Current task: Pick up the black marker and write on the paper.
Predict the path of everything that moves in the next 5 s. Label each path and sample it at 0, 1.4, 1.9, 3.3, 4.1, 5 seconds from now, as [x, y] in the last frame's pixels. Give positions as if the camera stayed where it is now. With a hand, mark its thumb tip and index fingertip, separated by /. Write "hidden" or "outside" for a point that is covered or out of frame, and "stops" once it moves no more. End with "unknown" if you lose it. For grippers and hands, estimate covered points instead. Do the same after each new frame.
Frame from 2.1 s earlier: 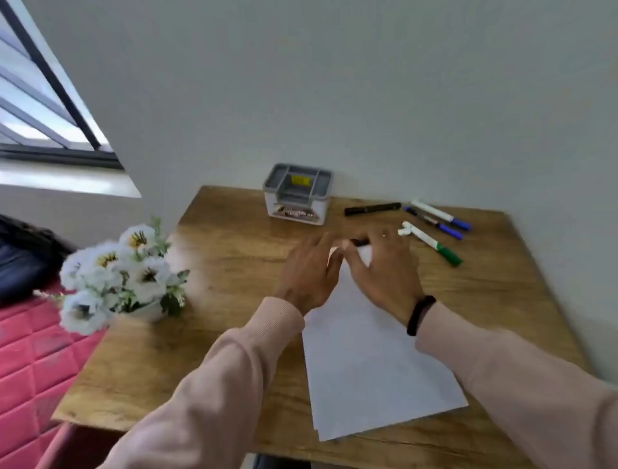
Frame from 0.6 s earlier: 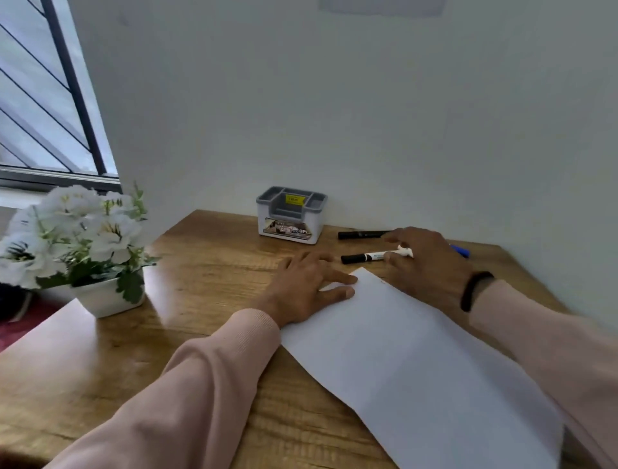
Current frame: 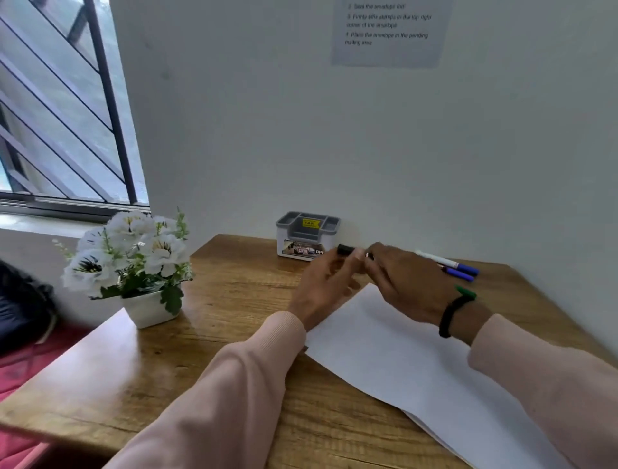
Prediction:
black marker with white barrel: [368, 255] [377, 298] [374, 279] [384, 278] [389, 277] [377, 295]
black marker cap: [346, 250] [339, 258] [356, 256] [360, 254] [364, 258] [350, 282]
left hand: [360, 251]/[365, 258] [334, 242]/[350, 265] [346, 248]/[355, 253] [348, 248]/[355, 254] [351, 245]/[358, 258] [337, 257]/[350, 288]
right hand: [366, 260]/[375, 268] [348, 299]/[376, 312] [364, 281]/[368, 298] [376, 276]/[376, 273] [377, 273]/[379, 271] [360, 292]/[374, 287]

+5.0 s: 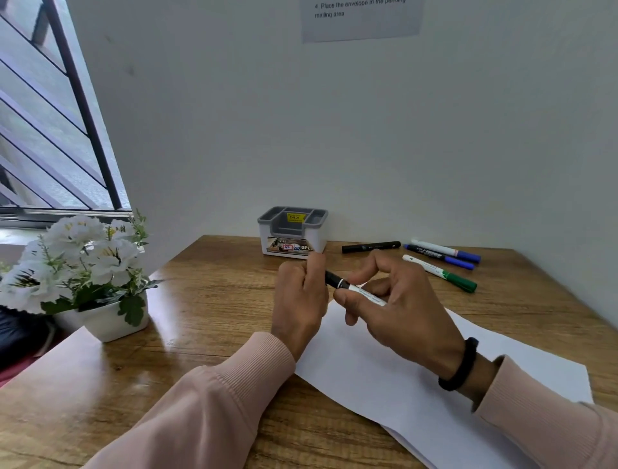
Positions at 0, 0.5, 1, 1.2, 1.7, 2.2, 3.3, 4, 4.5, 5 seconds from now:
black marker with white barrel: [361, 293] [356, 272] [370, 287] [344, 282] [394, 282] [393, 309] [354, 325] [343, 321] [348, 316] [350, 316]
black marker cap: [333, 279] [343, 269] [304, 259] [291, 256] [262, 249] [280, 286] hidden [286, 306] stops
left hand: [314, 254]/[329, 288] [339, 237]/[340, 282] [337, 238]/[326, 291] [336, 236]/[328, 286] [253, 225]/[267, 257] [321, 296]/[320, 295] [321, 320]/[334, 302] [308, 339]/[331, 312] stops
right hand: [338, 292]/[352, 285] [348, 273]/[335, 257] [341, 279]/[335, 298] [345, 290]/[344, 286] [383, 258]/[370, 281] [373, 283]/[362, 298] [311, 347]/[310, 341] [305, 348]/[313, 353] [315, 343]/[320, 349] [316, 341]/[320, 347]

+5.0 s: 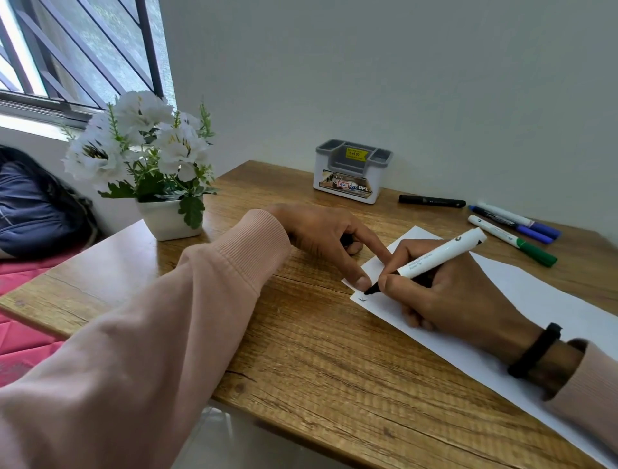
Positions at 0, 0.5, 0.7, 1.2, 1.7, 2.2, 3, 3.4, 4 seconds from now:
black marker with white barrel: [430, 259] [434, 266] [421, 254] [417, 252] [420, 249] [422, 247] [431, 240] [433, 239] [439, 235]
right hand: [383, 279]/[387, 286] [382, 284]/[379, 281] [379, 284]/[377, 285] [378, 278]/[378, 284] [380, 276]/[380, 280] [384, 271]/[384, 278] [388, 263]/[393, 273] [391, 259]/[397, 268] [396, 253]/[402, 265]

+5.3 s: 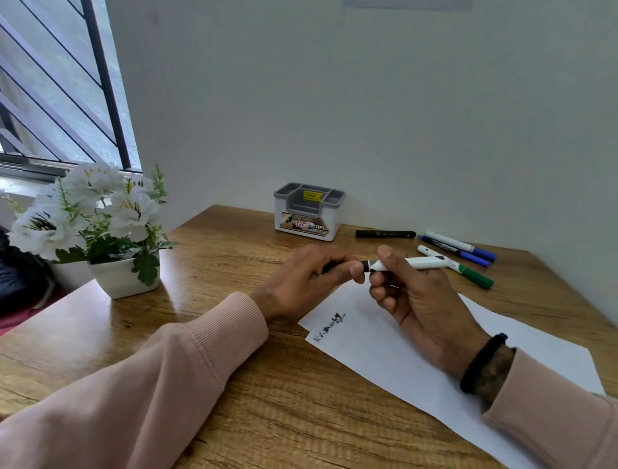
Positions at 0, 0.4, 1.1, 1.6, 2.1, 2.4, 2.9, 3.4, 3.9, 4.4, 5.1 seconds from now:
black marker with white barrel: [410, 263] [410, 267] [379, 270] [359, 290] [362, 284] [378, 255] [406, 274] [397, 293] [389, 297] [367, 181] [339, 183]
black marker cap: [343, 265] [345, 272] [306, 235] [315, 247] [333, 255] [346, 239] [384, 279] [377, 301] [374, 300] [356, 161] [345, 171]
left hand: [357, 265]/[360, 278] [359, 267]/[359, 282] [315, 248]/[336, 230] [319, 251]/[332, 180] [316, 259]/[363, 200] [328, 233]/[343, 221] [366, 274]/[372, 273] [377, 228]/[417, 247] [377, 227]/[419, 256] [333, 229]/[342, 251] [335, 262]/[335, 241]
right hand: [378, 250]/[370, 265] [378, 250]/[369, 267] [385, 254]/[364, 243] [345, 290]/[336, 273] [351, 284]/[343, 272] [380, 267]/[375, 241] [351, 285]/[412, 289] [348, 306]/[356, 288] [340, 296]/[344, 286] [353, 179]/[352, 198] [330, 186]/[338, 191]

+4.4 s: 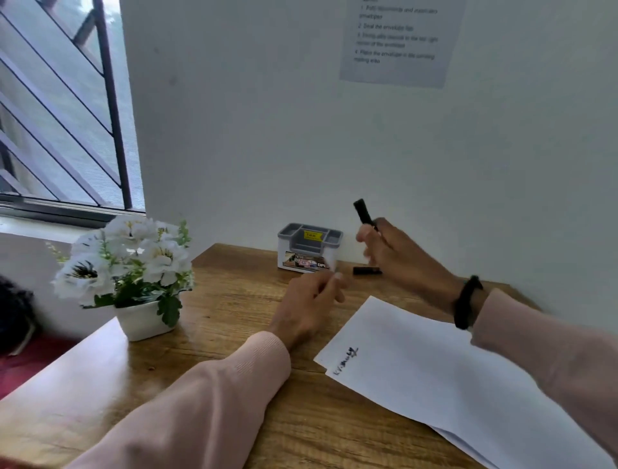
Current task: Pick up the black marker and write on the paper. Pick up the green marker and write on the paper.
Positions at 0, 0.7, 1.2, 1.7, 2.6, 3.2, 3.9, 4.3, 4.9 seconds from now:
black marker with white barrel: [372, 227] [342, 226] [336, 240] stops
black marker cap: [362, 211] [348, 216] [337, 236] stops
green marker with white barrel: [453, 298] [453, 298] [453, 298] [445, 298] [457, 312] [422, 303] [425, 319] [437, 312] [441, 328]
green marker cap: [472, 311] [472, 311] [472, 311] [437, 313] [379, 316] [370, 295] [391, 309] [363, 277] hidden
left hand: [342, 269]/[350, 288] [341, 299]/[338, 278] [344, 296]/[342, 280] [338, 278]/[330, 300] [394, 321]/[394, 315] [380, 302]/[380, 294] [396, 302]/[388, 321] [364, 271]/[367, 291] [366, 317]/[363, 307]
right hand: [360, 225]/[358, 241] [333, 228]/[340, 232] [392, 233]/[375, 226] [448, 304]/[455, 298] [399, 303]/[400, 320] [416, 289]/[434, 255] [399, 318]/[416, 328] [408, 310]/[412, 302] [394, 306]/[385, 319]

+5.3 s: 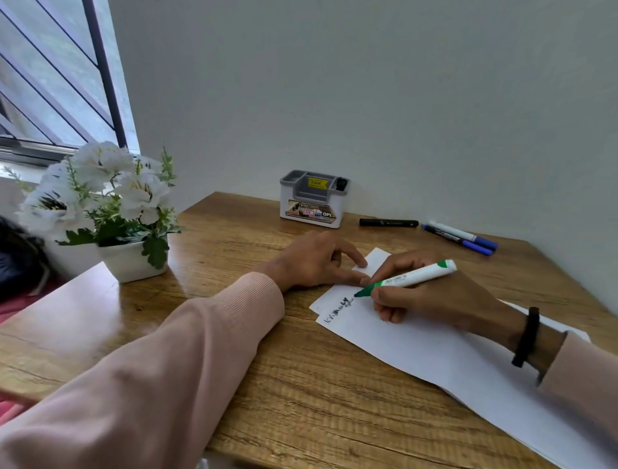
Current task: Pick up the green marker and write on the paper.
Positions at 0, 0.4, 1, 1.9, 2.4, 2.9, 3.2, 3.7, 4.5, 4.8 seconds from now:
green marker with white barrel: [410, 278] [401, 270] [401, 270] [406, 266] [410, 263] [416, 258] [427, 267] [395, 279] [393, 296] [412, 272]
green marker cap: hidden hidden hidden hidden hidden hidden [330, 241] [347, 241] [362, 251] [367, 254]
left hand: [368, 274]/[366, 259] [365, 269]/[365, 260] [365, 268]/[365, 259] [364, 268]/[365, 260] [363, 267]/[365, 259] [361, 268]/[364, 260] [335, 208]/[350, 211] [332, 192]/[362, 192] [347, 190]/[388, 231] [373, 204]/[394, 233]
right hand: [376, 295]/[373, 293] [366, 285]/[375, 288] [368, 284]/[375, 288] [369, 276]/[378, 285] [373, 274]/[381, 283] [378, 267]/[382, 274] [391, 257]/[381, 250] [372, 274]/[369, 254] [365, 273]/[360, 277] [375, 254]/[383, 256]

